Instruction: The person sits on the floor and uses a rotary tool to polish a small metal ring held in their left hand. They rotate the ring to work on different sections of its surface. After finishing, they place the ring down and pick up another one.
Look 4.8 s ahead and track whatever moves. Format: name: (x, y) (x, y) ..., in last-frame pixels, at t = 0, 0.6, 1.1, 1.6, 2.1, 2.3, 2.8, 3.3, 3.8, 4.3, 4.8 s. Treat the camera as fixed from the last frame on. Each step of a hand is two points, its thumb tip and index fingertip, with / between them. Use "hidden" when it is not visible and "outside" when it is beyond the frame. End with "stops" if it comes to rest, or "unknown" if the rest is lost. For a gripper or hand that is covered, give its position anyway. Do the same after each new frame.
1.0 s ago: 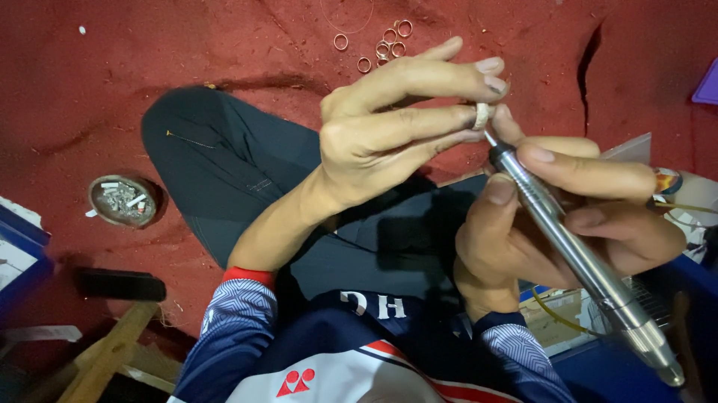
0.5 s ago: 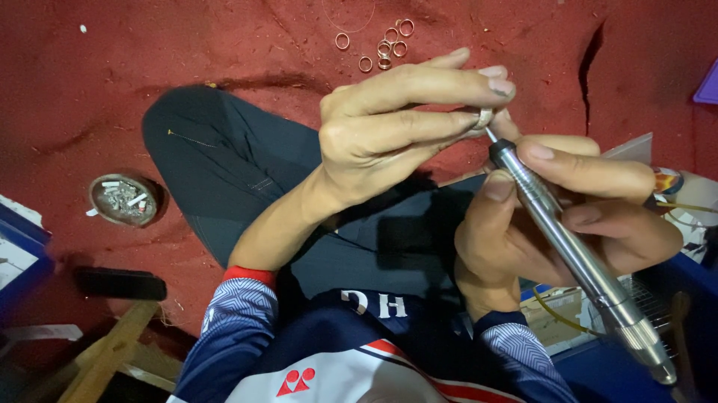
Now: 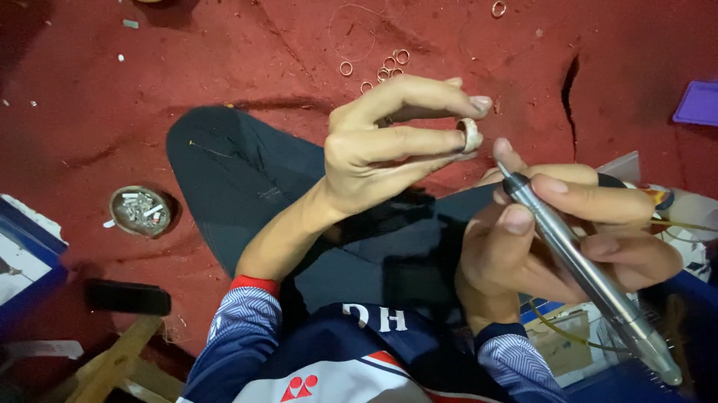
silver rotary tool: (588, 274) outside outside (677, 370) (596, 187) (558, 187) (541, 173) (538, 171) (537, 186) (559, 237) outside
small metal ring: (469, 135) (487, 237) (469, 240) (462, 151) (361, 37) hidden hidden hidden hidden hidden (523, 21)
small metal ring: (346, 68) (346, 68) (346, 68) (346, 68) (346, 68) (346, 68) (346, 68) (362, 108) (388, 167) (430, 266) (453, 312)
left hand: (467, 151)/(472, 146) (499, 286)/(503, 287) (474, 272)/(485, 279) (444, 194)/(454, 181) (362, 46)/(358, 28) (415, 37)/(412, 31) unknown
right hand: (527, 206)/(590, 238) (570, 392)/outside (498, 337)/outside (629, 304)/(709, 349) (561, 157)/(588, 169) (522, 162)/(548, 172) (504, 152)/(527, 160) (501, 150)/(521, 161) (498, 163)/(520, 173) (517, 209)/(544, 219) outside

